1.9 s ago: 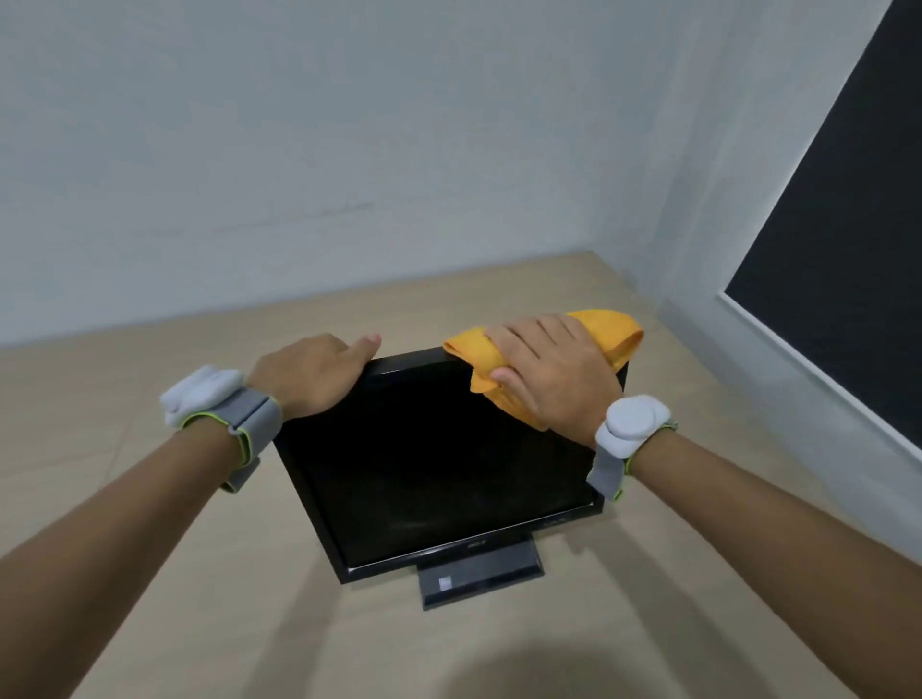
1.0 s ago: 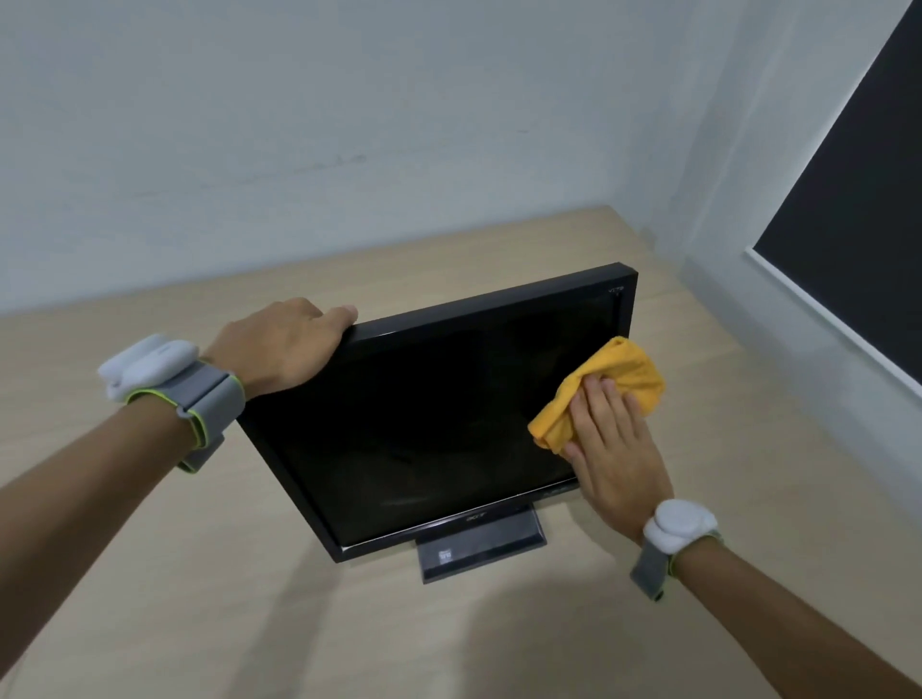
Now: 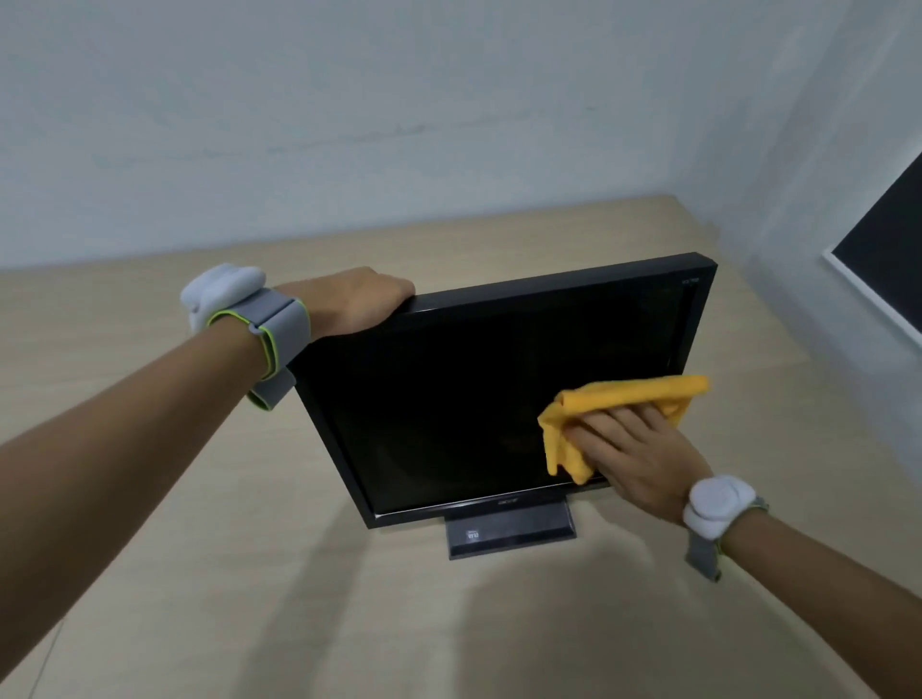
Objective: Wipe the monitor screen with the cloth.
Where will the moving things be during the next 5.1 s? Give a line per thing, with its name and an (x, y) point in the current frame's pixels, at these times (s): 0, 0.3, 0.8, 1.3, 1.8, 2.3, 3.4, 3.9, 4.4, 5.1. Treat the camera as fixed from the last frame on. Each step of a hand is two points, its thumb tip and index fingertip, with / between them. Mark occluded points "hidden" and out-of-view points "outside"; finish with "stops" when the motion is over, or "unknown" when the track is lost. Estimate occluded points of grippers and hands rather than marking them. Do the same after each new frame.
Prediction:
yellow cloth: (612, 412) (488, 364) (412, 427) (571, 473) (511, 443) (626, 405) hidden (660, 428) (562, 369) (444, 510)
left hand: (391, 290)/(393, 314) (393, 297)/(393, 321) (383, 299)/(388, 320) (391, 294)/(397, 315) (395, 295)/(395, 323) (390, 293)/(385, 323) (395, 287)/(384, 321) (412, 283)/(389, 321) (402, 289)/(387, 325) (387, 290)/(384, 319)
right hand: (592, 444)/(562, 410) (441, 400)/(423, 347) (378, 457)/(338, 425) (548, 510)/(517, 474) (475, 492)/(452, 445) (579, 443)/(566, 395) unknown

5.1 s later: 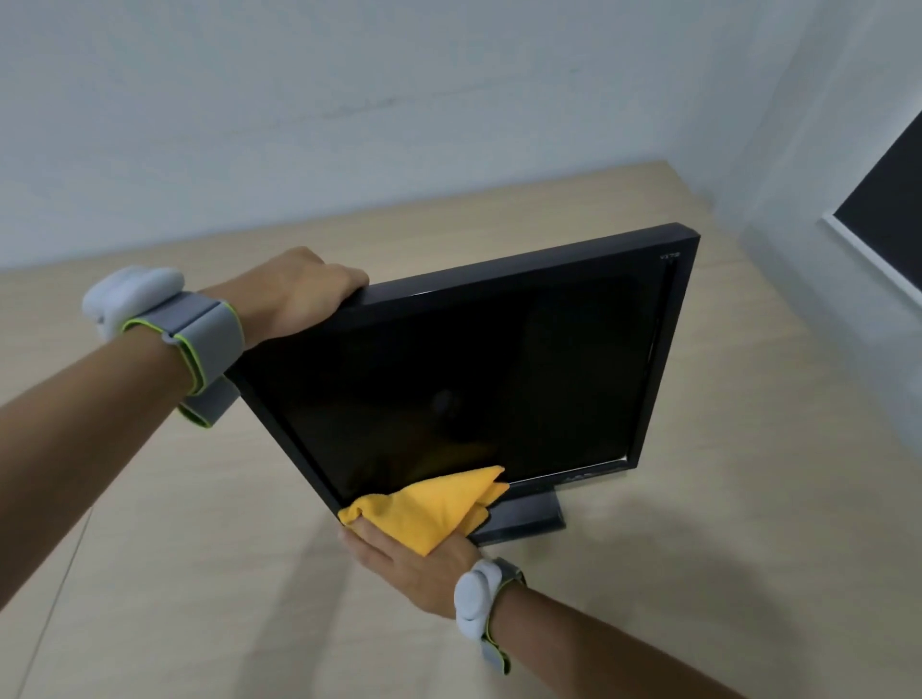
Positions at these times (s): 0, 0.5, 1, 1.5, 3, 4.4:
yellow cloth: (424, 510) (551, 490) (657, 460) (544, 510) (630, 495) (456, 538)
left hand: (342, 283)/(339, 316) (361, 278)/(339, 318) (361, 276)/(339, 320) (348, 286)/(339, 321) (344, 281)/(340, 316) (409, 596)/(391, 561)
right hand: (390, 556)/(354, 521) (506, 513)/(492, 490) (616, 497)/(617, 476) (483, 530)/(479, 509) (582, 516)/(580, 492) (508, 554)/(522, 533)

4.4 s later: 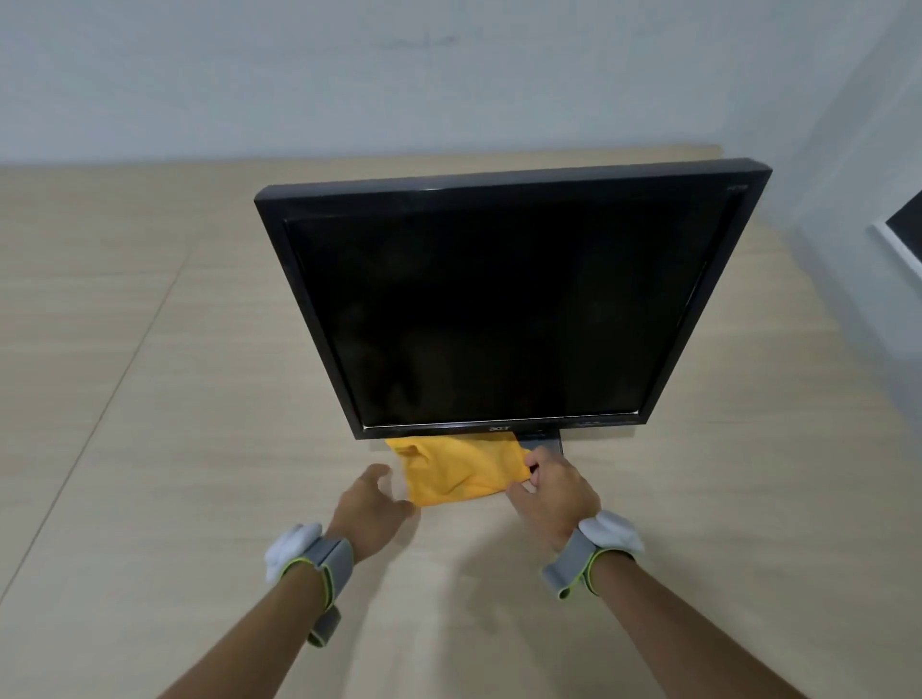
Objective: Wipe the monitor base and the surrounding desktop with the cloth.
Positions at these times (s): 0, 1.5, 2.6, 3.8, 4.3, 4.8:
yellow cloth: (460, 467) (386, 584) (333, 602) (376, 539) (374, 635) (330, 605)
left hand: (410, 507)/(396, 476) (363, 547)/(366, 564) (258, 595)/(251, 604) (239, 581)/(241, 584) outside/(306, 694) (310, 617)/(279, 573)
right hand: (509, 488)/(525, 472) (414, 559)/(397, 562) (402, 522)/(393, 554) (489, 496)/(487, 512) (477, 615)/(491, 604) (359, 621)/(384, 551)

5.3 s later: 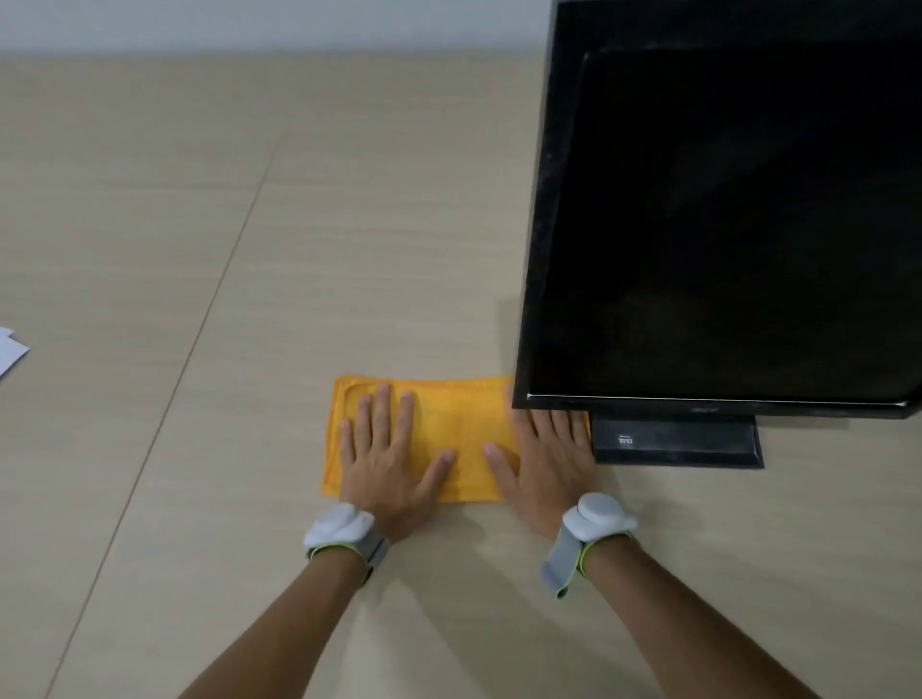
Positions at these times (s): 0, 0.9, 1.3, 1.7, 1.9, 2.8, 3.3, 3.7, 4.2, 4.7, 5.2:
yellow cloth: (454, 438) (456, 450) (482, 628) outside outside (778, 588) (759, 533) (855, 673) (905, 565) (885, 468) (881, 407)
left hand: (448, 452)/(405, 396) (445, 462)/(405, 400) (470, 648)/(416, 558) outside outside (784, 607)/(701, 516) (780, 559)/(684, 476) outside/(758, 618) outside/(829, 505) (906, 501)/(811, 441) (895, 428)/(798, 394)
right hand: (490, 445)/(515, 396) (489, 467)/(518, 411) (523, 651)/(548, 567) outside outside (817, 604)/(823, 523) (796, 542)/(802, 467) outside outside outside (910, 427)/outside

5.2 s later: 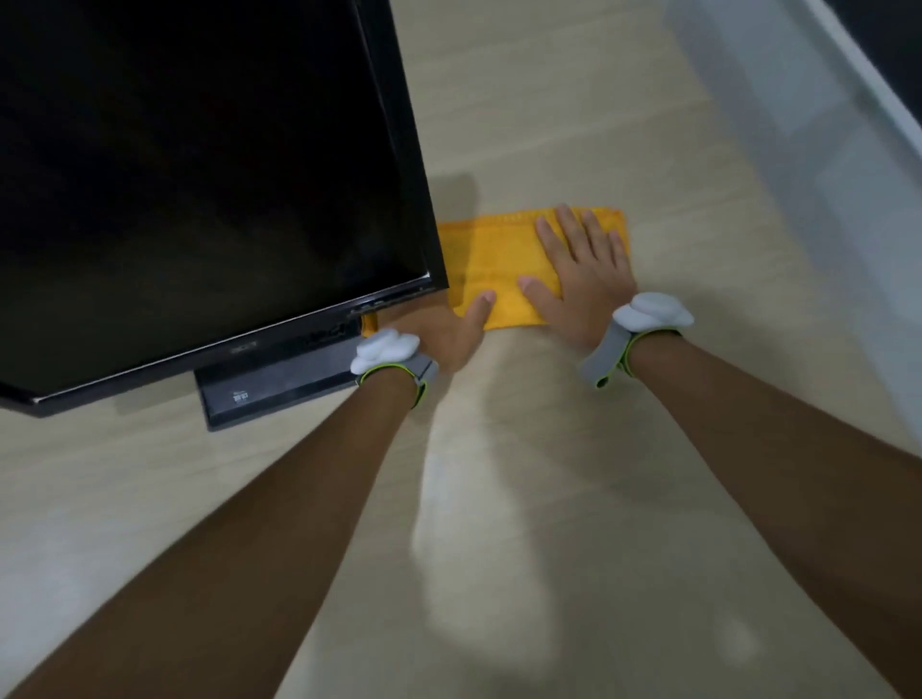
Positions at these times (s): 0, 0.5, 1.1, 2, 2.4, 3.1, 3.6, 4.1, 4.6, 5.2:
yellow cloth: (497, 271) (523, 485) (414, 575) (322, 463) (314, 470) (290, 412) (294, 368) (299, 383) (328, 406) (301, 373)
left hand: (489, 292)/(436, 282) (520, 519)/(454, 444) (404, 615)/(327, 539) (314, 488)/(237, 430) (198, 454)/(179, 427) (225, 429)/(184, 398) (235, 359)/(247, 378) (276, 399)/(257, 381) (318, 450)/(314, 392) (236, 387)/(245, 393)
right hand: (525, 282)/(546, 227) (562, 499)/(587, 422) (451, 582)/(468, 488) (356, 462)/(367, 378) (402, 408)/(401, 386) (331, 395)/(362, 350) (337, 392)/(338, 387) (316, 378)/(335, 335) (351, 433)/(342, 378) (335, 349)/(350, 335)

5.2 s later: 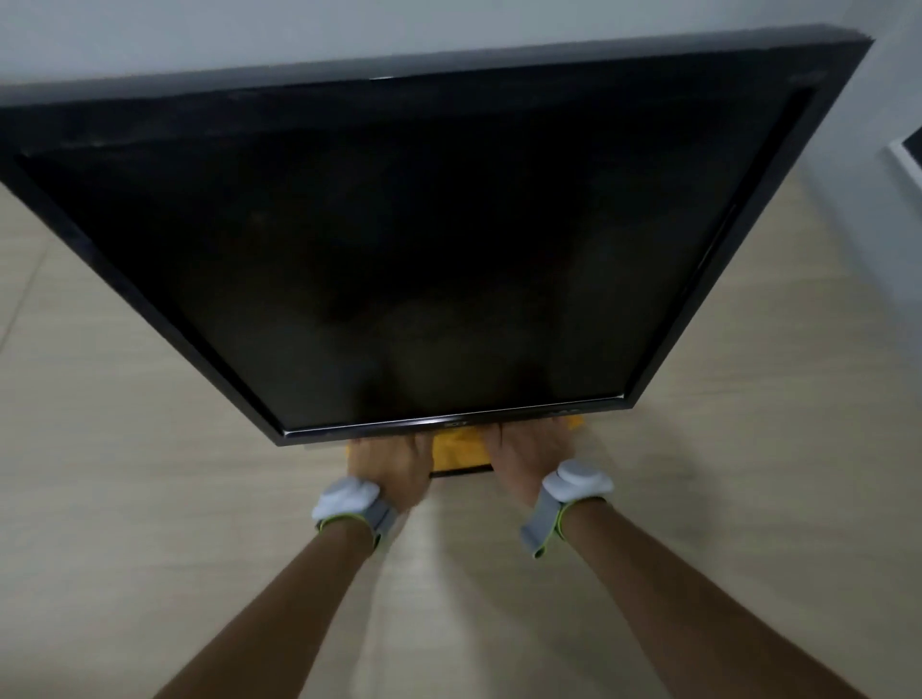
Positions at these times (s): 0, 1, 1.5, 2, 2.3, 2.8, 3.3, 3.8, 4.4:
yellow cloth: (462, 447) (473, 542) (493, 648) (494, 614) (486, 610) (507, 599) (444, 609) (435, 585) (539, 560)
left hand: (414, 450)/(410, 453) (438, 576)/(367, 528) (453, 691)/(373, 615) (440, 575)/(391, 520) outside/(543, 692) outside/(621, 679) (399, 651)/(411, 683) (390, 597)/(351, 598) (492, 596)/(481, 584)
right hand: (494, 431)/(505, 420) (505, 567)/(535, 510) outside/(569, 631) (590, 580)/(593, 543) (588, 594)/(622, 605) (624, 567)/(632, 562) (435, 526)/(428, 508) (495, 510)/(497, 488) (584, 544)/(608, 535)

